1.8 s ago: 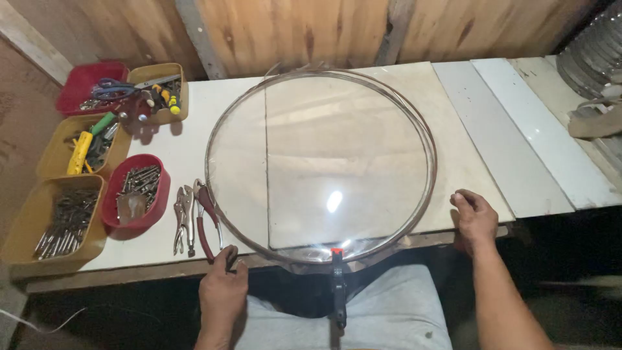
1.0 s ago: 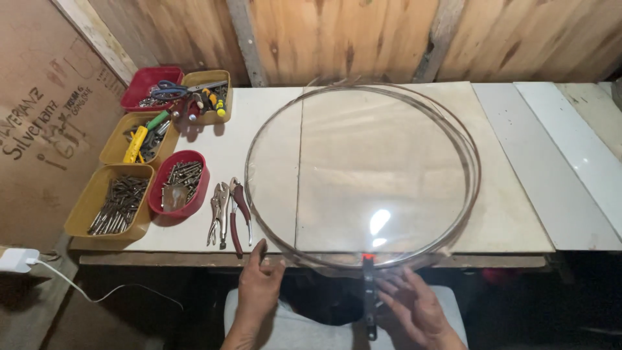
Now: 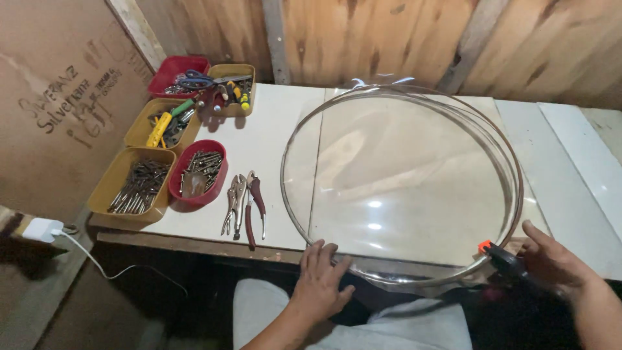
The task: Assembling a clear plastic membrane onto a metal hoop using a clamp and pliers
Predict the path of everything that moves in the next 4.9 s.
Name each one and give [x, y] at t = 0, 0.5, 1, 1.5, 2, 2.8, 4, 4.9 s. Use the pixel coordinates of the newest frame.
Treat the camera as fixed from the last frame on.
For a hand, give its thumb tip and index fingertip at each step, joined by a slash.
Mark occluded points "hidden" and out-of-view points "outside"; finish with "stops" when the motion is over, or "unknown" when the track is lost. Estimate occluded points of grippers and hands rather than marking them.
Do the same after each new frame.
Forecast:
metal hoop with clear plastic membrane and attached clamp: [401, 185] [390, 178] [409, 193] [412, 190] [408, 189] [409, 188] [409, 189] [368, 171]
left hand: [351, 289]/[348, 259] [368, 267]/[367, 255] [406, 282]/[396, 268] [322, 141]/[315, 125] [319, 141]/[315, 132] [331, 124]/[330, 120] [344, 114]/[334, 110] [303, 241]/[293, 223]
right hand: [521, 220]/[481, 254] [562, 198]/[563, 201] [468, 298]/[474, 293] [463, 288]/[478, 288] [462, 291]/[481, 287] [466, 290]/[481, 289] [474, 291]/[482, 283] [404, 275]/[397, 268]

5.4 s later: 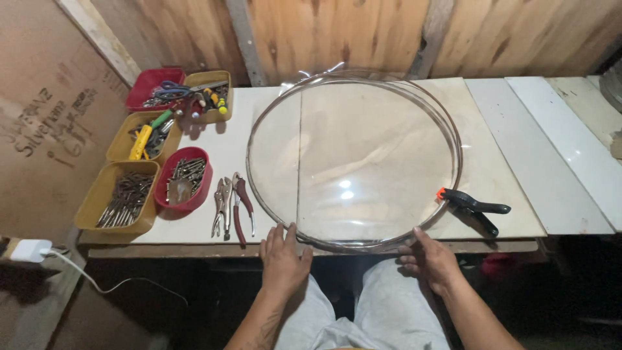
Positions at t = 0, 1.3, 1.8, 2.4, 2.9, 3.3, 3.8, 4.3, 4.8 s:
metal hoop with clear plastic membrane and attached clamp: [354, 163] [354, 154] [357, 156] [363, 158] [370, 158] stops
silver locking pliers: [222, 206] [222, 206] [222, 206] [222, 206] [222, 206] [224, 209] [204, 212] [248, 252] [303, 272]
left hand: [310, 248]/[293, 224] [287, 214]/[276, 201] [299, 249]/[293, 235] [331, 234]/[328, 237] [260, 226]/[251, 217] [224, 231]/[216, 221] [229, 222]/[222, 227] [268, 269]/[266, 248] [301, 303]/[315, 266]
right hand: [416, 228]/[410, 244] [375, 237]/[366, 244] [372, 236]/[364, 243] [372, 252]/[377, 243] [352, 242]/[356, 240] [352, 240]/[354, 239] [348, 233]/[352, 243] [344, 229]/[359, 238] [349, 227]/[366, 237]

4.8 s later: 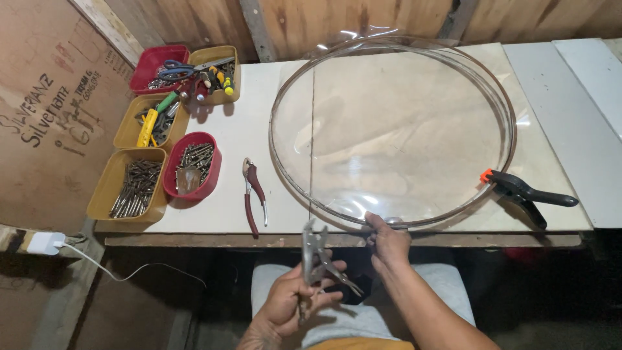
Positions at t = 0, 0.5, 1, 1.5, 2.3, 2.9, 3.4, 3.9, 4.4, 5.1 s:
silver locking pliers: [316, 262] [348, 252] [355, 250] [339, 252] [349, 250] [346, 250] [331, 251] [334, 254] [345, 257] [350, 253]
left hand: [315, 296]/[329, 256] [348, 288]/[350, 237] [353, 286]/[362, 238] [341, 288]/[341, 237] [346, 285]/[353, 238] [344, 284]/[347, 237] [337, 288]/[336, 241] [334, 301]/[342, 244] [342, 300]/[347, 243] [348, 296]/[357, 242]
right hand: [366, 213]/[384, 225] [367, 211]/[382, 221] [367, 210]/[374, 223] [356, 217]/[373, 226] [363, 209]/[375, 223] [364, 208]/[378, 221] [356, 213]/[365, 218] [356, 213]/[375, 218] [363, 210]/[387, 219] [362, 211]/[381, 221]

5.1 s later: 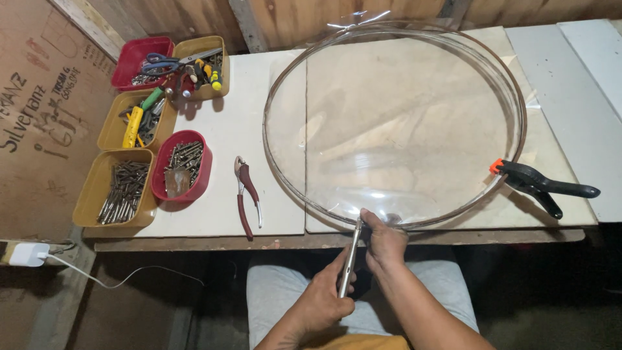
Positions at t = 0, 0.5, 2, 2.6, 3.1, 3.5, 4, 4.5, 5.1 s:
silver locking pliers: [350, 259] [351, 256] [346, 256] [328, 257] [339, 262] [345, 258] [348, 256] [348, 255] [334, 262]
left hand: [348, 302]/[357, 244] [352, 300]/[358, 284] [343, 294]/[356, 263] [333, 298]/[338, 270] [334, 302]/[348, 263] [339, 294]/[355, 261] [348, 289]/[351, 282] [348, 287]/[350, 283] [335, 290]/[339, 284]
right hand: [362, 210]/[382, 220] [360, 211]/[382, 221] [362, 211]/[382, 224] [351, 218]/[362, 222] [360, 211]/[382, 219] [363, 211]/[380, 219] [363, 212]/[381, 222] [362, 213]/[376, 222] [364, 260]/[365, 258]

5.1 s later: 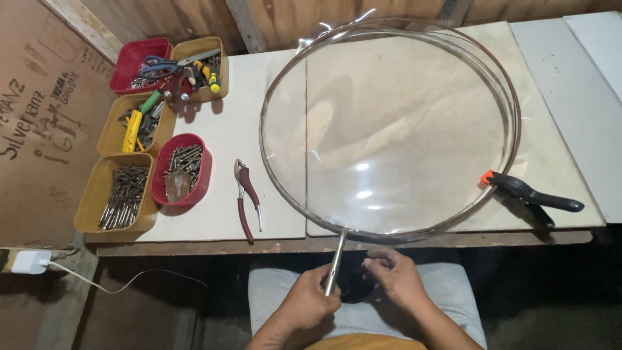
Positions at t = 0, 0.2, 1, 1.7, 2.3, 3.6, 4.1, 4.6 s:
red-handled pliers: [247, 194] [247, 194] [247, 194] [247, 194] [249, 190] [252, 208] [247, 201] [222, 186]
left hand: [336, 293]/[341, 287] [322, 304]/[328, 295] [322, 299]/[323, 294] [328, 284]/[321, 292] [272, 204]/[243, 196] [249, 199]/[251, 200] [246, 205]/[244, 213] [220, 187]/[218, 191]
right hand: [366, 261]/[367, 259] [356, 270]/[356, 263] [354, 271]/[354, 265] [314, 332]/[286, 326] [299, 342]/[313, 331] [311, 328]/[322, 334] stops

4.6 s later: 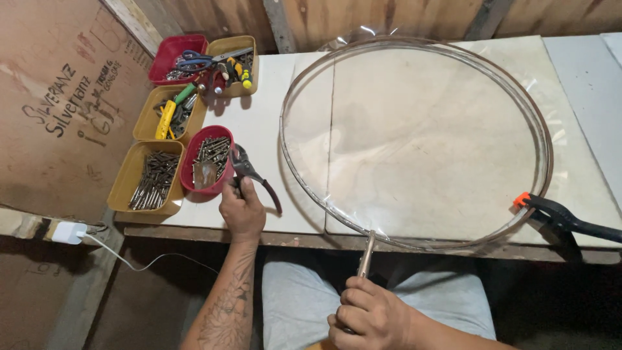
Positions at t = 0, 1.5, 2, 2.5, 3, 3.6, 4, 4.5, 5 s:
silver locking pliers: [364, 264] [368, 265] [370, 264] [352, 255] [353, 266] [349, 266] stops
red-handled pliers: [248, 178] [274, 182] [299, 221] [313, 244] [315, 249] stops
left hand: [245, 179]/[242, 183] [279, 182]/[273, 191] [307, 229]/[306, 232] [310, 273]/[329, 247] [311, 270]/[330, 259] [307, 271]/[318, 270] [313, 273]/[335, 253] [311, 275]/[331, 253] [309, 273]/[320, 274]
right hand: [328, 314]/[336, 324] [334, 310]/[351, 328] [332, 314]/[356, 324] [305, 314]/[319, 316] [313, 323]/[311, 328] [310, 320]/[309, 326] [307, 316]/[306, 325] [306, 315]/[311, 328] [302, 315]/[321, 324]

